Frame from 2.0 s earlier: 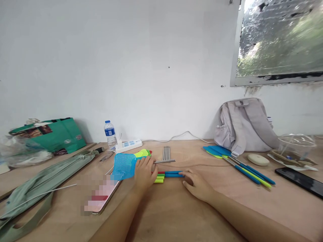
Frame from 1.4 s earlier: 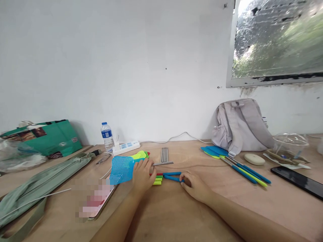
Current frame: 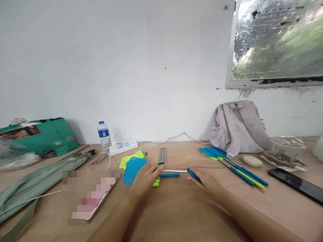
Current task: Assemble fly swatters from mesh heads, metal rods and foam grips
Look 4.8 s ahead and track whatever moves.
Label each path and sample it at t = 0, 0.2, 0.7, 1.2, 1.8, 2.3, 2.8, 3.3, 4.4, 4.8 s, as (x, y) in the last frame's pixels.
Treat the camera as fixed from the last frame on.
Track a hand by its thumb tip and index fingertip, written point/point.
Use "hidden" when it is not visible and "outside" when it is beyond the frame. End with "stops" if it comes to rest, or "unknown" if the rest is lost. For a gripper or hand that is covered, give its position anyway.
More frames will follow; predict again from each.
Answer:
blue mesh swatter head: (133, 171) (131, 174) (139, 178) (142, 184) (152, 173) (136, 174) (119, 170) (105, 163) (99, 169) (88, 168)
telescopic metal rod: (173, 171) (173, 169) (176, 178) (179, 183) (183, 179) (185, 171) (175, 170) (175, 171) (165, 169) (162, 170)
blue foam grip: (194, 176) (195, 175) (193, 180) (192, 185) (206, 183) (224, 168) (226, 167) (217, 176) hidden hidden
left hand: (155, 172)/(166, 165) (155, 171)/(166, 166) (170, 180)/(173, 177) (176, 186)/(175, 189) (178, 182)/(183, 177) (161, 179)/(164, 179) (141, 174)/(141, 178) (173, 175)/(172, 170) (152, 171)/(152, 171) (141, 170)/(141, 169)
right hand: (189, 178)/(186, 173) (191, 177)/(188, 171) (191, 183)/(187, 179) (187, 189)/(180, 184) (187, 184)/(183, 180) (205, 171)/(206, 173) (210, 167)/(212, 170) (199, 174)/(199, 179) (205, 169)/(207, 172) (210, 173)/(213, 177)

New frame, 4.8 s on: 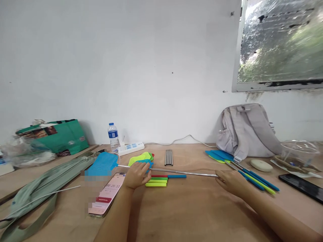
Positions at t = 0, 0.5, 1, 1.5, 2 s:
blue mesh swatter head: (102, 166) (98, 167) (92, 168) (95, 167) (104, 158)
telescopic metal rod: (169, 171) (175, 168) (176, 169) (179, 167) (181, 161)
blue foam grip: hidden (259, 178) (260, 174) (260, 169) (261, 165)
left hand: (149, 170)/(150, 169) (142, 166)/(141, 169) (136, 166)/(136, 168) (135, 165)/(136, 168) (129, 160)/(131, 157)
right hand: (218, 176)/(220, 179) (228, 170)/(231, 171) (235, 169)/(237, 170) (237, 169)/(240, 170) (238, 164)/(238, 164)

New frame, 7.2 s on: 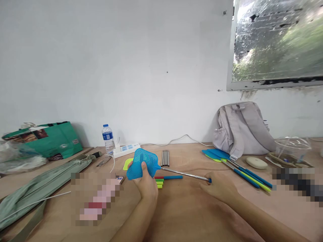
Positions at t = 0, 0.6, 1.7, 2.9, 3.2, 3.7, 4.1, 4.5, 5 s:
blue mesh swatter head: (143, 165) (166, 165) (215, 155) stops
telescopic metal rod: (184, 174) (191, 179) (235, 165) stops
blue foam grip: (215, 182) (207, 189) (257, 177) stops
blue mesh swatter head: (138, 170) (138, 170) (138, 170) (140, 167) (140, 167) (141, 167) (142, 165) (140, 164) (150, 173)
telescopic metal rod: (169, 158) (169, 158) (169, 158) (169, 158) (169, 158) (171, 157) (187, 160) (200, 156) (196, 172)
left hand: (142, 162)/(132, 161) (165, 165)/(156, 159) (166, 175)/(169, 172) (139, 172)/(141, 165) (142, 171)/(143, 166) (147, 172)/(144, 166) (146, 170)/(147, 166) (139, 167)/(146, 163) (162, 171)/(159, 167)
right hand: (206, 183)/(211, 189) (199, 192)/(201, 191) (209, 171)/(206, 170) (181, 179)/(177, 176) (178, 169)/(174, 166) (176, 164)/(176, 165) (197, 162)/(195, 163) (202, 166)/(201, 164) (198, 177)/(194, 174)

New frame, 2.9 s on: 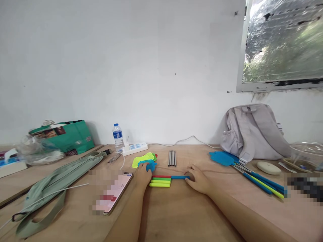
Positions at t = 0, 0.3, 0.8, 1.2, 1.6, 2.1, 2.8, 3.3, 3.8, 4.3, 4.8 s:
blue mesh swatter head: (148, 165) (148, 165) (148, 166) (149, 164) (148, 162) (158, 171) (164, 175) (167, 180) (168, 183) (163, 174) (161, 164)
telescopic metal rod: (176, 158) (176, 158) (178, 157) (194, 161) (208, 157) (203, 173) (191, 179) (195, 181) (195, 184) (193, 182) (193, 179)
left hand: (147, 170)/(149, 164) (150, 170)/(151, 165) (154, 171)/(152, 164) (154, 168)/(154, 164) (147, 165)/(154, 162) (170, 170)/(167, 166) (178, 181)/(174, 174) (181, 185)/(177, 178) (185, 190)/(179, 182) (183, 181)/(181, 174) (186, 183)/(191, 177)
right hand: (188, 180)/(184, 176) (185, 169)/(181, 167) (182, 165)/(183, 165) (204, 164)/(202, 164) (210, 168)/(208, 166) (206, 178)/(201, 175) (204, 184)/(196, 180) (204, 186)/(201, 183) (204, 187)/(200, 186) (199, 185)/(195, 184) (195, 182)/(191, 179)

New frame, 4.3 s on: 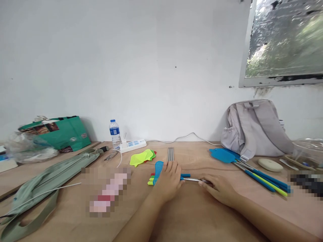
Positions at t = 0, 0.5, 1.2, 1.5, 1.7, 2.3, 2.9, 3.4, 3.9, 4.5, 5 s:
blue mesh swatter head: (163, 172) (160, 161) (139, 163) (142, 162) (144, 162) (144, 169) (145, 170) (147, 171) (149, 171) (155, 177) (158, 178)
telescopic metal rod: (194, 179) (194, 177) (178, 161) (182, 162) (182, 163) (183, 165) (187, 169) (189, 172) (190, 173) (194, 179) (195, 179)
blue foam grip: (184, 175) (184, 175) (184, 175) (183, 174) (187, 176) (205, 171) (210, 172) (211, 173) (210, 176) (209, 181) (208, 181)
left hand: (183, 179)/(182, 172) (186, 181)/(192, 175) (163, 165)/(168, 158) (164, 166)/(170, 160) (162, 166)/(171, 161) (164, 169)/(172, 165) (171, 172)/(176, 169) (175, 174)/(176, 173) (178, 175)/(180, 173) (185, 182)/(187, 180) (189, 183)/(189, 181)
right hand: (200, 183)/(196, 182) (196, 180)/(191, 177) (192, 182)/(188, 179) (193, 182)/(189, 179) (196, 178)/(197, 181) (206, 167)/(203, 164) (206, 173)/(201, 168) (207, 176)/(201, 172) (207, 178)/(201, 174) (204, 183)/(198, 181) (200, 184)/(196, 181)

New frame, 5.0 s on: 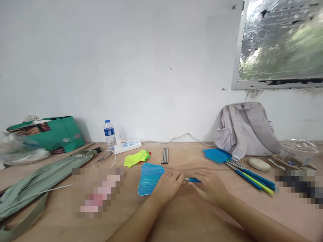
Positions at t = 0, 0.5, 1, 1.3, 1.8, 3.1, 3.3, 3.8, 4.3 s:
blue mesh swatter head: (150, 179) (156, 174) (148, 169) (137, 162) (154, 174) (159, 182) (158, 180) (156, 177) (147, 170)
telescopic metal rod: (187, 179) (186, 179) (184, 174) (206, 157) (188, 173) (190, 184) (188, 183) (186, 180) (183, 174)
blue foam grip: (199, 181) (212, 183) (219, 176) (220, 176) (221, 175) (216, 180) (216, 182) (214, 179) (218, 174)
left hand: (181, 183)/(182, 182) (177, 179)/(179, 177) (167, 174)/(169, 172) (150, 162)/(149, 165) (170, 178)/(167, 179) (187, 192)/(180, 186) (186, 190)/(180, 185) (180, 183)/(178, 183) (169, 175)/(167, 179)
right hand: (192, 184)/(188, 181) (194, 182)/(194, 184) (201, 177)/(202, 180) (218, 164)/(222, 169) (202, 177)/(208, 181) (193, 185)/(197, 187) (191, 186)/(192, 186) (191, 182)/(193, 184) (196, 176)/(198, 178)

